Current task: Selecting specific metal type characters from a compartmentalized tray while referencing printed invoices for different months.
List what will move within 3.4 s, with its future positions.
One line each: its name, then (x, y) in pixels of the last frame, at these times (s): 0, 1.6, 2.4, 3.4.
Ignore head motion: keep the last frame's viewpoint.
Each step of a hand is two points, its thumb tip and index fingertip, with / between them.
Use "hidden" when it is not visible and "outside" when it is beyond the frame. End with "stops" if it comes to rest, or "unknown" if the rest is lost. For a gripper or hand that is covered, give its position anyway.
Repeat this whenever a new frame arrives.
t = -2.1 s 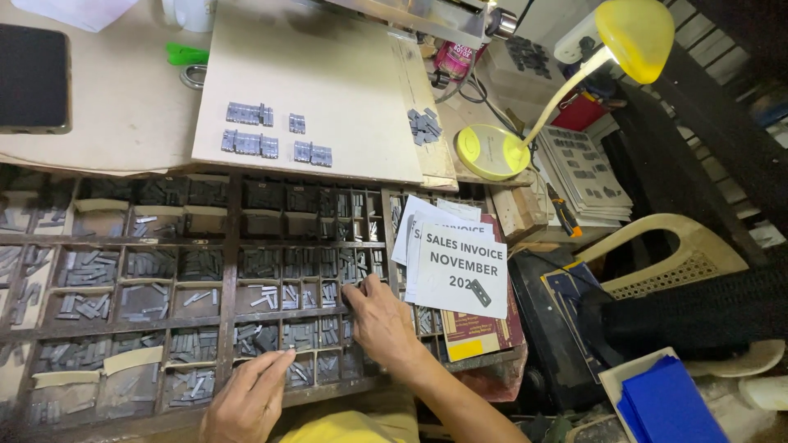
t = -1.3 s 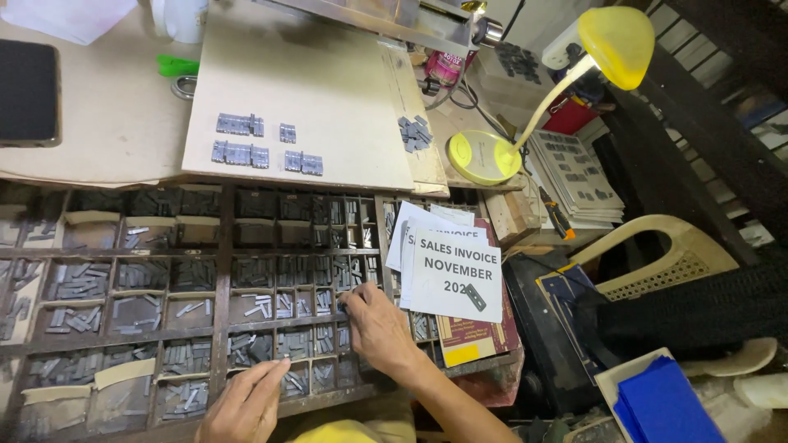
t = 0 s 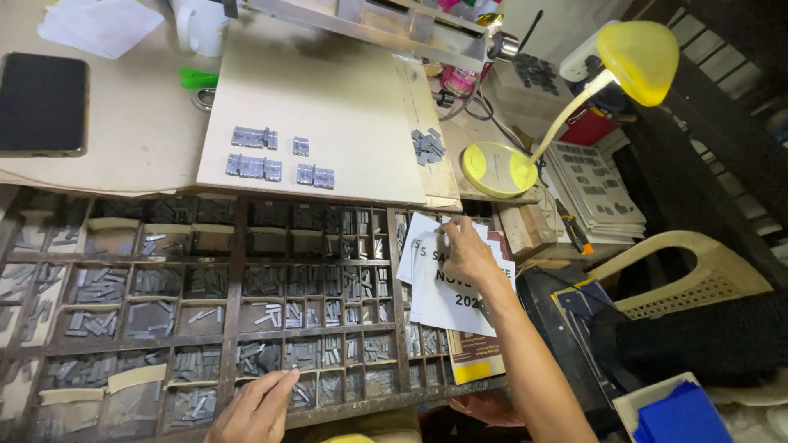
November sales invoice sheet: (453, 289) (516, 304) (523, 312) (528, 323)
October sales invoice sheet: (426, 256) (426, 256) (466, 287) (493, 298)
right hand: (454, 267)/(441, 242) (502, 297)/(509, 296) (506, 298)/(512, 295) (507, 305)/(509, 298)

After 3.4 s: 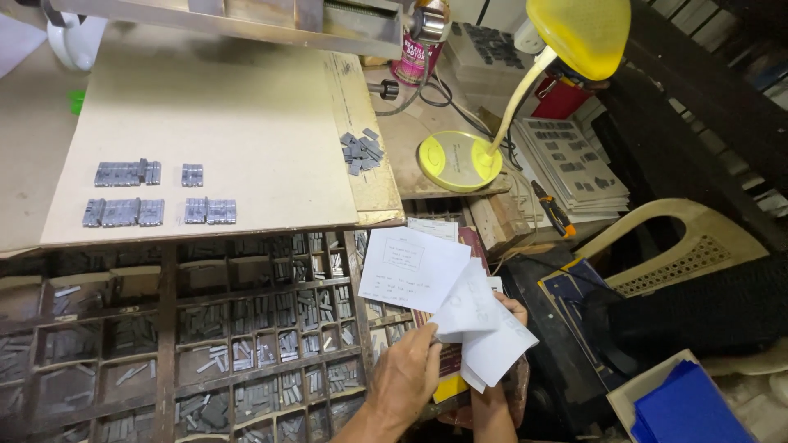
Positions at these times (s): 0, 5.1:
November sales invoice sheet: (497, 345) (449, 315)
October sales invoice sheet: (465, 308) (392, 295)
left hand: (435, 344)/(437, 326) (174, 427)/(165, 409)
right hand: (485, 309)/(488, 301) (372, 395)/(366, 391)

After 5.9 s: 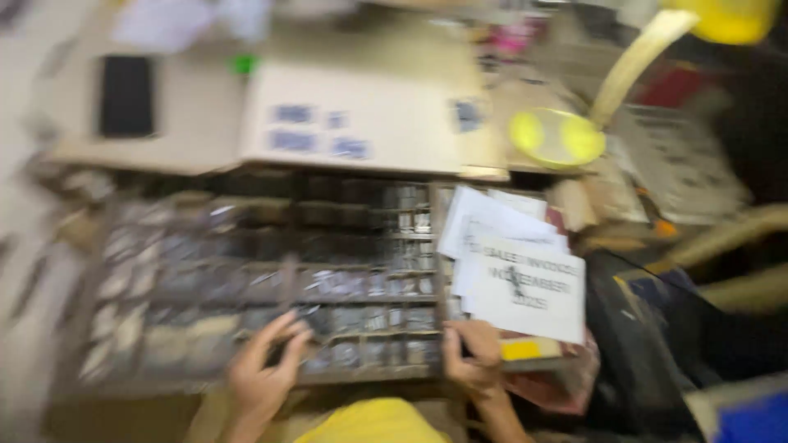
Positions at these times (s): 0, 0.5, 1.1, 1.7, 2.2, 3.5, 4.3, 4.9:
small dark slotted metal plate: (515, 283) (515, 283) (515, 283) (512, 276) (508, 308) (506, 318) stops
small row of metal type: hidden (312, 336) (309, 311) (314, 324) (316, 326) (302, 366) (312, 363) (319, 361)
left hand: (304, 335)/(293, 315) (318, 347)/(301, 322) (315, 333)/(309, 314) (320, 343)/(316, 311) (321, 338)/(318, 319) (307, 380)/(295, 356) (316, 378)/(304, 354) (322, 376)/(313, 352)
right hand: (451, 332)/(446, 329) (446, 331)/(444, 327) (444, 331)/(440, 328) (516, 295)/(520, 282) (524, 312)/(522, 300) (406, 301)/(396, 284) stops

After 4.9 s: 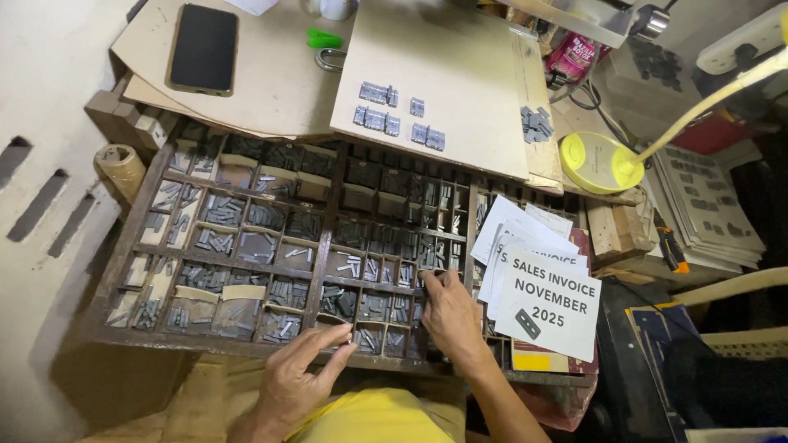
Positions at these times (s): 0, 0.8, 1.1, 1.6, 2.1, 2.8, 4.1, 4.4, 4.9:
small row of metal type: (352, 336) (352, 334) (353, 334) (354, 335) (352, 333) (350, 332) (348, 329) (362, 333) (369, 340)
single metal type piece: hidden hidden hidden hidden hidden hidden hidden (427, 308) (410, 329)
left hand: (353, 351)/(348, 326) (354, 351)/(349, 326) (355, 352)/(350, 326) (355, 352)/(350, 327) (355, 349)/(349, 323) (353, 349)/(347, 324) (350, 342)/(346, 319) (362, 345)/(362, 330) (370, 358)/(362, 329)
right hand: (432, 294)/(422, 271) (439, 286)/(432, 274) (441, 300)/(427, 273) (442, 295)/(429, 273) (430, 289)/(428, 279) (430, 288)/(422, 273) (427, 285)/(428, 281) (436, 311)/(431, 309) (419, 335)/(418, 317)

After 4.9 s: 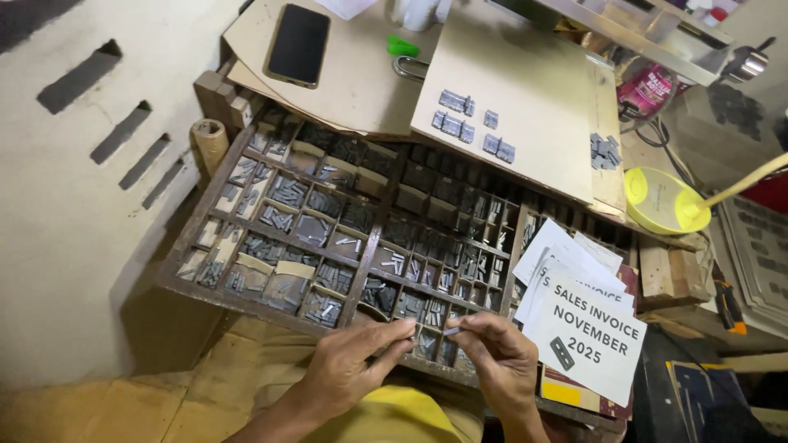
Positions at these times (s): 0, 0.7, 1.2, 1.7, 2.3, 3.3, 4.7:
small row of metal type: (414, 333) (385, 315) (359, 310) (365, 305) (401, 321) hidden (391, 341)
left hand: (411, 351)/(411, 320) (381, 331)/(385, 308) (358, 324)/(360, 307) (363, 309)/(367, 304) (403, 331)/(404, 309) (379, 382)/(392, 359) (388, 356)/(390, 337)
right hand: (460, 339)/(462, 322) (411, 311)/(405, 286) (414, 199)/(410, 205) (413, 225)/(410, 224) (442, 326)/(438, 313) (406, 354)/(397, 359) (433, 341)/(427, 335)

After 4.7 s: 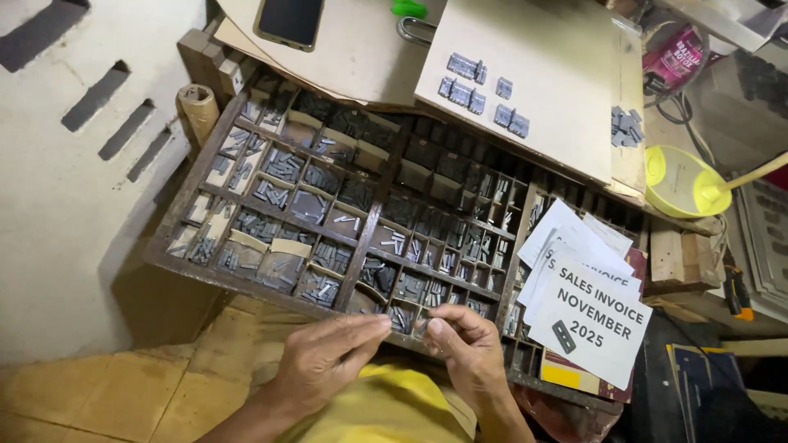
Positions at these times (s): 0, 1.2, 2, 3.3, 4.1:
small row of metal type: (389, 326) (406, 324) (359, 280) (438, 304) (431, 304)
left hand: (386, 341)/(388, 322) (407, 334)/(408, 307) (353, 293)/(358, 279) (435, 315)/(440, 290) (435, 317)/(434, 278)
right hand: (434, 326)/(427, 319) (437, 324)/(414, 325) (465, 291)/(463, 276) (457, 302)/(447, 298) (453, 316)/(434, 302)

